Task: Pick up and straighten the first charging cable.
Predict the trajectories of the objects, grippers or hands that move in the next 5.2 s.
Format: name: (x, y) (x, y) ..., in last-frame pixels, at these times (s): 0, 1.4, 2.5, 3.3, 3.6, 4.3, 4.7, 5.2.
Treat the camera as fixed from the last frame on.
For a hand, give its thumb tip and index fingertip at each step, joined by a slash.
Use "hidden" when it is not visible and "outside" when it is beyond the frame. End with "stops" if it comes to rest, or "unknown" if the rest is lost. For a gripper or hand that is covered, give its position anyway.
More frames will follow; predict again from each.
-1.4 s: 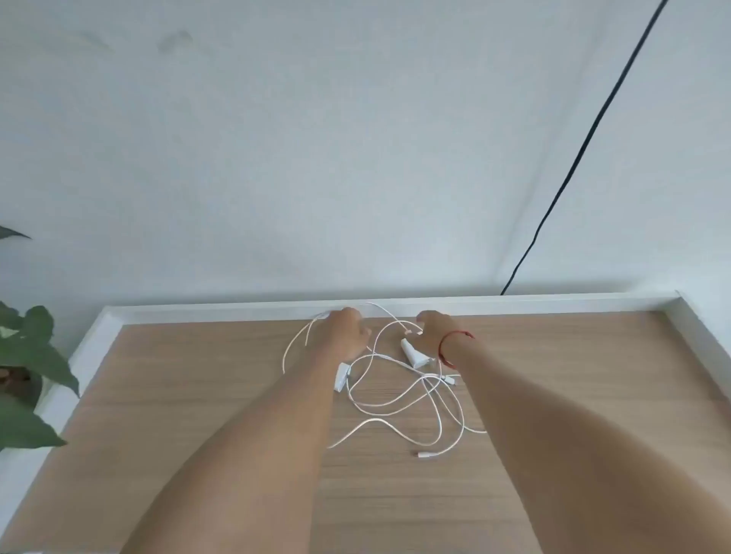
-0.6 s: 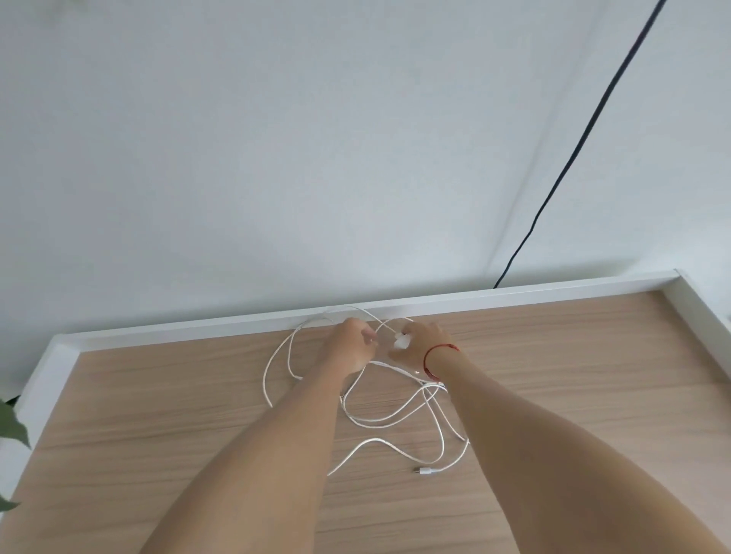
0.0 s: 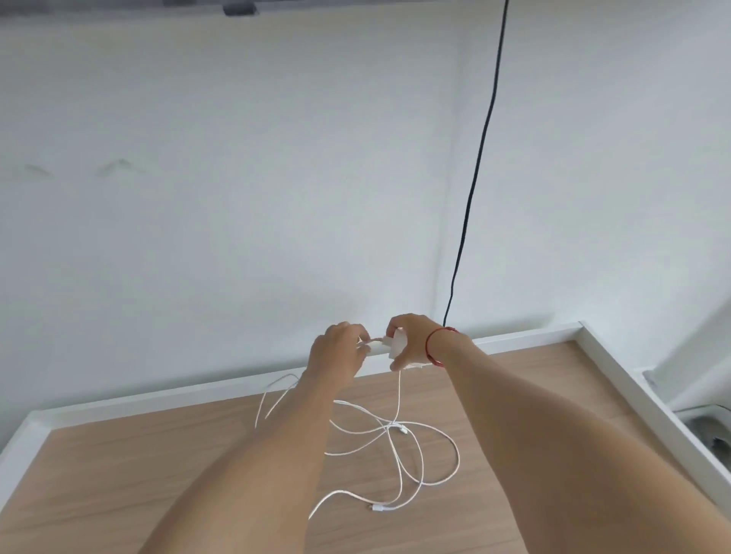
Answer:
large white charger with cable: (396, 344) (335, 285) (342, 188) (313, 289) (314, 232) (330, 308) (328, 332) (330, 281)
small white charger with cable: hidden (338, 460) (331, 432) (322, 419) (327, 422) (327, 439) (326, 439) (333, 414)
left hand: (365, 341)/(367, 333) (316, 303)/(317, 315) (305, 325)/(311, 341) (302, 300)/(306, 307) (308, 342)/(310, 358) (296, 328)/(302, 343) (300, 315)/(303, 330) (316, 349)/(320, 364)
right hand: (393, 366)/(389, 339) (319, 262)/(313, 274) (325, 149)/(328, 162) (286, 269)/(291, 280) (297, 204)/(294, 218) (297, 290)/(302, 298) (300, 311)/(311, 323) (305, 254)/(332, 265)

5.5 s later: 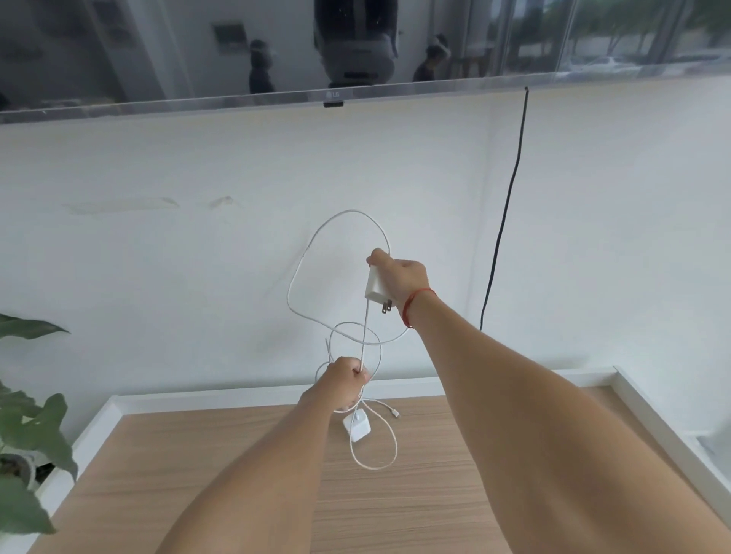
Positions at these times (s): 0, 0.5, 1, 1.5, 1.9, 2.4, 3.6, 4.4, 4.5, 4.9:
large white charger with cable: (378, 286) (370, 277) (376, 365) (298, 451) (235, 507) (189, 553) (331, 525) outside outside outside
small white charger with cable: (356, 425) (333, 458) (328, 463) stops
left hand: (364, 375)/(362, 384) (355, 371)/(357, 384) (319, 388)/(308, 413) (231, 486)/(232, 492) (102, 539)/outside outside outside/(141, 529) (120, 551)/(100, 531) (106, 548)/(79, 531) (167, 525)/(168, 531)
right hand: (366, 260)/(382, 270) (355, 256)/(377, 265) (358, 349)/(379, 352) (272, 426)/(285, 438) (213, 480)/(217, 493) (173, 526)/(177, 536) (323, 515)/(325, 515) (309, 520)/(303, 517) (326, 520)/(317, 506) (264, 515)/(262, 496)

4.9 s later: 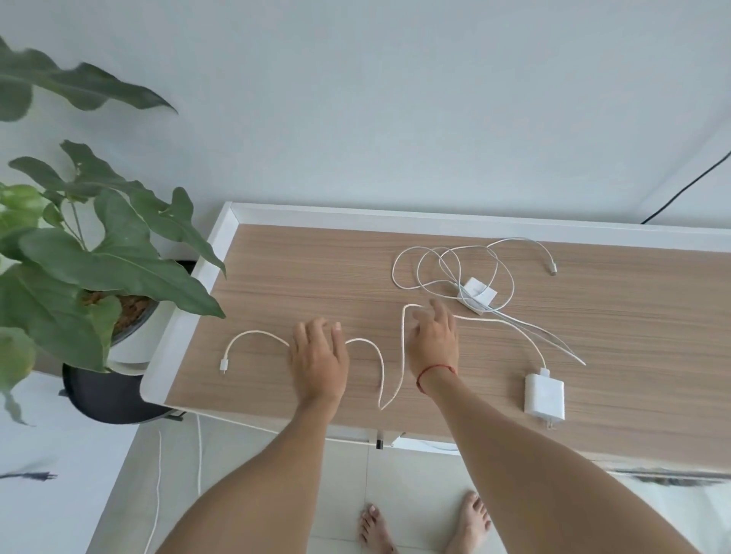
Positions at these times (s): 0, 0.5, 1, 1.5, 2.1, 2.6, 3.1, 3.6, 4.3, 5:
large white charger with cable: (545, 397) (556, 394) (543, 396) (503, 386) (605, 359) (634, 359) (706, 370) outside outside outside
left hand: (337, 327)/(331, 332) (301, 339)/(300, 342) (405, 365)/(385, 341) (491, 349)/(482, 341) (522, 366)/(526, 361) (642, 355)/(637, 361) (687, 393)/(685, 392) (667, 383)/(667, 378) (577, 386)/(578, 389) (482, 368)/(485, 369)
right hand: (424, 332)/(414, 316) (471, 343)/(469, 326) (486, 352)/(470, 343) (537, 398)/(540, 386) (713, 384)/(681, 366) outside/(723, 363) outside outside outside/(724, 382) (579, 389)/(567, 389)

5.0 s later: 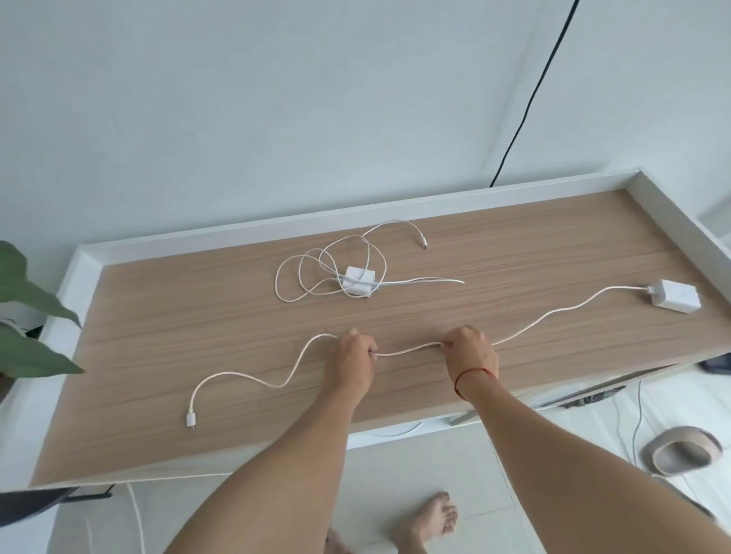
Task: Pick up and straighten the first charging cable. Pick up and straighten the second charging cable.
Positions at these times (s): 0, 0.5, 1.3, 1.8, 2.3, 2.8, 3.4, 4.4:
large white charger with cable: (675, 296) (654, 295) (414, 346) (654, 295) stops
small white charger with cable: (359, 281) (359, 281) (359, 281) (359, 281) (361, 282) (358, 244) (376, 251) (437, 208)
left hand: (368, 350)/(374, 350) (270, 364)/(276, 354) (151, 397)/(156, 396) (256, 290)/(256, 300) (361, 298)/(358, 263) (372, 233)/(360, 256) (251, 227)/(254, 249) (410, 213)/(403, 228)
right hand: (454, 345)/(448, 348) (340, 347)/(331, 344) (289, 366)/(288, 371) (331, 290)/(330, 275) (408, 280)/(402, 274) (389, 219)/(392, 226) (364, 230)/(375, 246) (440, 178)/(446, 204)

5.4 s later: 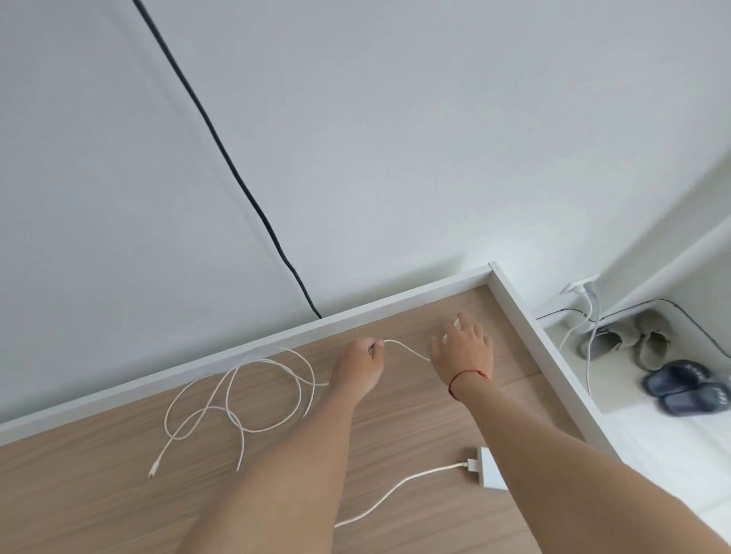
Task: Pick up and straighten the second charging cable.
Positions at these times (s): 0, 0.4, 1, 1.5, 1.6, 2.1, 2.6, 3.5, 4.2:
small white charger with cable: (455, 338) (482, 318) (475, 315) (473, 314) (471, 315) (442, 321) (400, 338) (341, 361) (101, 470)
left hand: (379, 342)/(374, 367) (376, 348)/(375, 367) (344, 358)/(336, 387) (292, 355)/(280, 370) (292, 351)/(277, 368) (240, 375)/(241, 388) (146, 399)/(145, 408) (17, 476)/(37, 468) outside
right hand: (439, 334)/(443, 328) (461, 322)/(466, 302) (418, 334)/(409, 337) (414, 331)/(406, 326) (369, 330)/(363, 325) (314, 356)/(309, 367) (271, 381)/(279, 356) (216, 384)/(197, 391) outside

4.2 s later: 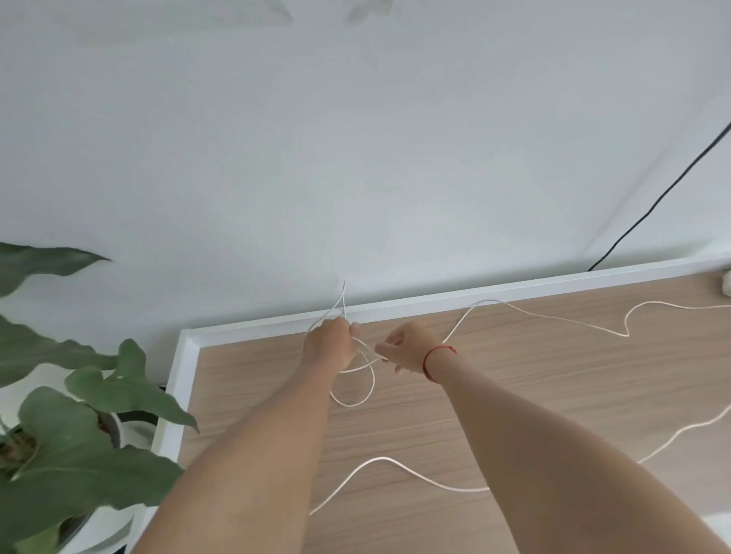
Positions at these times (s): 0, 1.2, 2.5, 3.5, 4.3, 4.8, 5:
small white charger with cable: (726, 283) (455, 347) outside stops
left hand: (352, 319)/(341, 335) (251, 379)/(238, 377) (396, 324)/(393, 326) (523, 322)/(520, 329) (538, 321)/(518, 315) (640, 326)/(605, 315) (689, 328)/(652, 315)
right hand: (377, 348)/(385, 364) (353, 330)/(354, 339) (472, 309)/(459, 302) (594, 307)/(583, 311) (599, 317)/(586, 303) (698, 330)/(694, 310) outside

